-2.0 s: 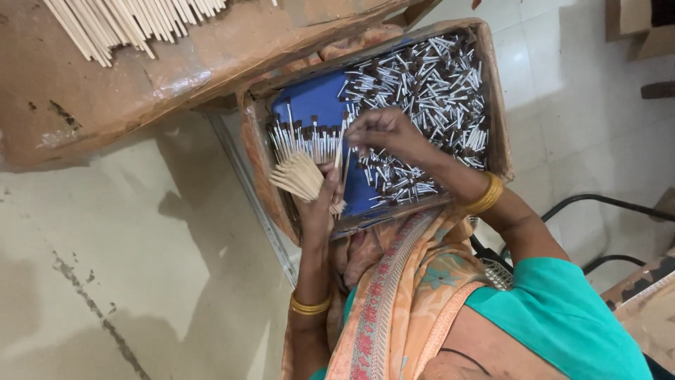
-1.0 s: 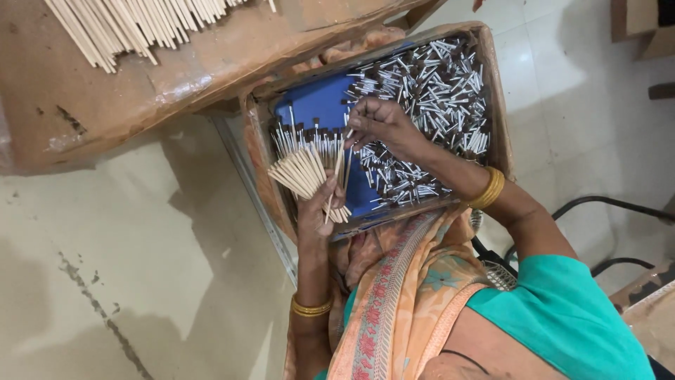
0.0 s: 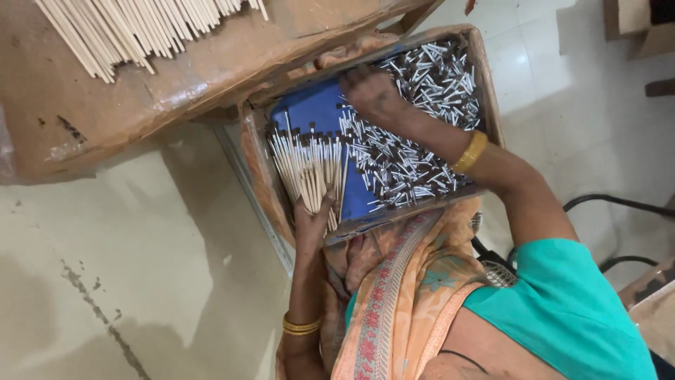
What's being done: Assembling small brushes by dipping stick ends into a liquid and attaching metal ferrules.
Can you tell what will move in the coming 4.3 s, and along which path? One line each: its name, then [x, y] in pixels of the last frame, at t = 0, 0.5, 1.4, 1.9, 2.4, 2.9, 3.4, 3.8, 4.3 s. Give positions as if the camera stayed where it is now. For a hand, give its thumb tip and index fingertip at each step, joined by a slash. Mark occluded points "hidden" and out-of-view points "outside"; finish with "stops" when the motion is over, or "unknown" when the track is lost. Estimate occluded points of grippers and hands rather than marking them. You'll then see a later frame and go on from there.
bundle of wooden sticks: [312, 190] [297, 186] [303, 196] [303, 186] [347, 190] [305, 187] [301, 188] [334, 195] [301, 193]
left hand: [331, 192]/[330, 186] [322, 185]/[321, 173] [323, 198]/[323, 192] [329, 185]/[329, 177] [342, 197]/[339, 177] [326, 187]/[324, 179] [329, 186]/[330, 175] [333, 193]/[326, 187] [326, 193]/[324, 187]
right hand: [352, 90]/[360, 87] [343, 112]/[342, 114] [340, 109]/[329, 101] [345, 131]/[343, 133] [353, 138]/[337, 131] [337, 107]/[334, 100] [344, 129]/[343, 130] [339, 143]/[339, 143] [333, 129]/[331, 122]

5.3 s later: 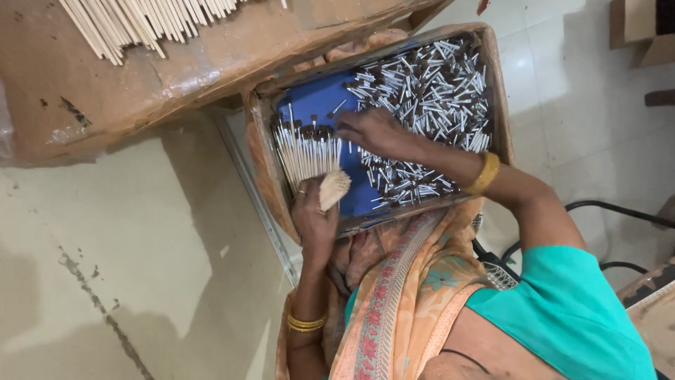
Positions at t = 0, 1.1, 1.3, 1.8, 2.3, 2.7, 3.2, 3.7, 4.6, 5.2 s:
bundle of wooden sticks: [333, 189] [338, 188] [304, 189] [291, 183] [288, 118] [294, 95] [307, 98] [301, 94] [285, 99] [307, 166]
wooden brush stick: hidden [334, 160] [343, 183] hidden hidden hidden hidden hidden hidden hidden
wooden brush stick: hidden hidden hidden [321, 172] [326, 96] [331, 73] [322, 59] [322, 57] [314, 62] [346, 149]
left hand: [332, 191]/[327, 177] [333, 187]/[329, 178] [320, 186]/[317, 176] [319, 181]/[317, 166] [323, 113]/[324, 95] [329, 85]/[326, 68] [330, 88]/[316, 74] [327, 87]/[317, 78] [320, 87]/[312, 81] [339, 162]/[342, 150]
right hand: [339, 134]/[342, 124] [336, 135]/[339, 140] [349, 140]/[340, 136] [357, 146]/[349, 135] [352, 104]/[350, 89] [348, 68]/[340, 31] [350, 51]/[327, 21] [364, 34]/[334, 15] [361, 29]/[326, 14] [381, 99]/[372, 101]

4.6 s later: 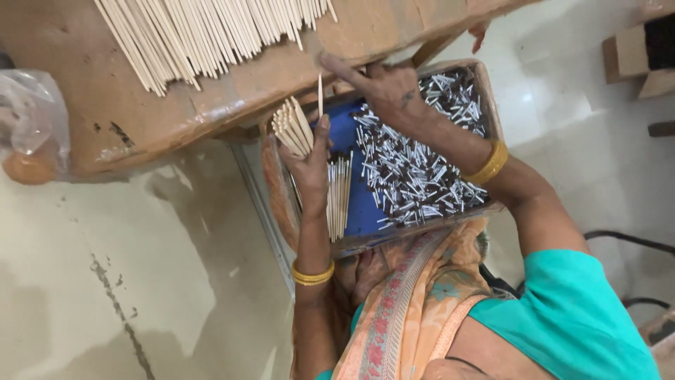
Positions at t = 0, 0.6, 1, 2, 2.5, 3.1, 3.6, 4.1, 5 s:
bundle of wooden sticks: [295, 130] [315, 189] [323, 197] [319, 204] [318, 194] [323, 194] [320, 205] [315, 198] [314, 199]
wooden brush stick: [321, 98] [351, 173] [362, 181] [355, 193] hidden hidden hidden hidden hidden
left hand: [326, 120]/[319, 114] [344, 186]/[347, 174] [351, 196]/[356, 187] [338, 203]/[340, 199] [343, 197]/[347, 186] [356, 196]/[354, 191] [338, 207]/[335, 203] [340, 199]/[342, 188] [339, 198]/[340, 193]
right hand: [361, 69]/[330, 59] [381, 128]/[373, 130] [376, 138]/[373, 142] [371, 130]/[366, 127] [367, 150]/[366, 146] [371, 155]/[371, 158] [366, 154]/[363, 147] [360, 143]/[358, 147] [352, 139]/[353, 136]

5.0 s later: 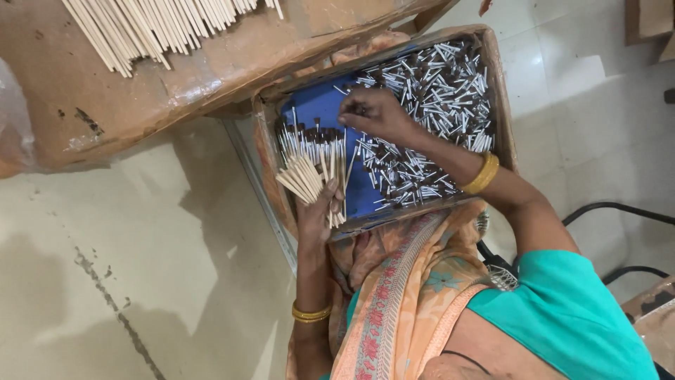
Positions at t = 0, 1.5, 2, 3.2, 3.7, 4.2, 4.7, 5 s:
bundle of wooden sticks: [306, 184] [311, 181] [313, 190] [332, 185] [309, 182] [313, 185] [314, 187] [337, 193]
left hand: [332, 181]/[333, 176] [339, 179]/[342, 169] [329, 191]/[328, 183] [335, 192]/[334, 181] [335, 181]/[336, 168] [338, 185]/[344, 172] [343, 187]/[345, 174] [350, 185]/[347, 174]
right hand: [343, 118]/[344, 114] [351, 134]/[352, 137] [345, 117]/[347, 113] [349, 123]/[357, 118] [350, 110]/[349, 108] [358, 122]/[354, 127] [359, 129]/[358, 134] [357, 139]/[358, 142]

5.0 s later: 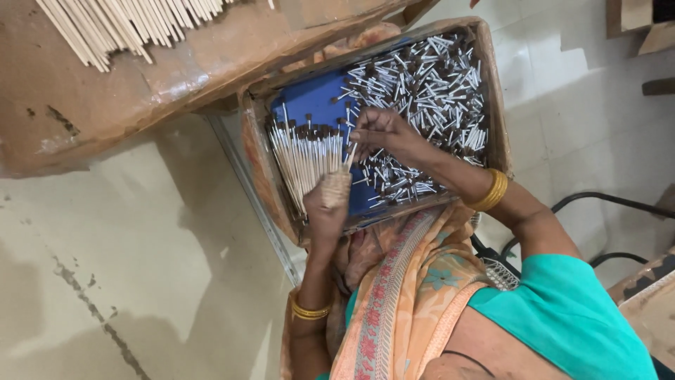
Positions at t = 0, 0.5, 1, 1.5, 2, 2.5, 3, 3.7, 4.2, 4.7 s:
bundle of wooden sticks: [334, 189] [309, 186] [312, 177] [332, 178] [305, 173] [314, 176] [313, 181] [310, 174] [316, 183] [305, 174]
wooden brush stick: hidden hidden hidden hidden [331, 161] [349, 157] hidden hidden hidden hidden
left hand: [348, 180]/[345, 169] [325, 184]/[325, 174] [340, 177]/[344, 163] [334, 183]/[333, 171] [332, 173]/[332, 162] [344, 177]/[343, 168] [327, 183]/[327, 175] [339, 174]/[339, 161] [328, 186]/[330, 182] [334, 172]/[332, 165]
right hand: [357, 133]/[357, 136] [357, 99]/[345, 89] [359, 127]/[355, 126] [358, 122]/[359, 124] [354, 90]/[358, 87] [355, 131]/[355, 134] [355, 105]/[348, 92] [353, 127]/[355, 126] [348, 111]/[352, 104] [351, 115]/[348, 116]

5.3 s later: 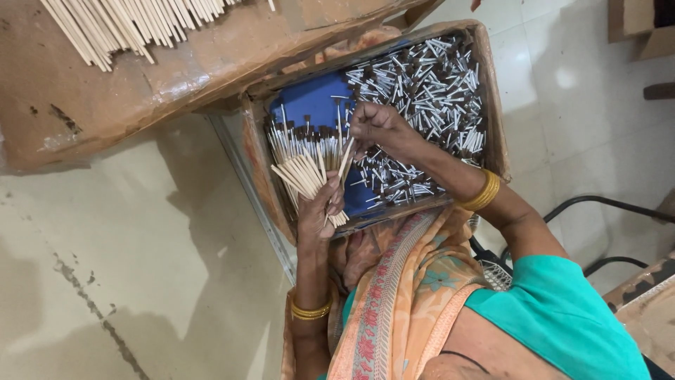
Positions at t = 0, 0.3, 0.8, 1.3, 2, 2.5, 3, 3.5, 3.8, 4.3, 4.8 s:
bundle of wooden sticks: [306, 183] [339, 195] [294, 187] [314, 180] [303, 185] [311, 178] [340, 182] [301, 180] [307, 180] [346, 187] [345, 169]
wooden brush stick: hidden hidden [319, 169] [344, 163] hidden hidden hidden hidden hidden hidden hidden
wooden brush stick: hidden hidden hidden hidden hidden hidden hidden [329, 164] [340, 164] [347, 162] hidden
left hand: [335, 180]/[335, 172] [335, 190]/[333, 185] [320, 183]/[317, 169] [340, 179]/[341, 171] [324, 188]/[325, 179] [336, 180]/[340, 171] [337, 189]/[336, 177] [326, 179]/[326, 162] [334, 181]/[342, 168] [335, 190]/[336, 173] [339, 185]/[342, 170]
right hand: [354, 128]/[354, 133] [343, 140]/[346, 145] [332, 110]/[334, 109] [350, 141]/[350, 144] [355, 91]/[359, 84] [360, 124]/[355, 125] [349, 138]/[352, 143] [340, 98]/[349, 92] [353, 117]/[349, 122] [349, 139]/[352, 146] [340, 100]/[332, 84]

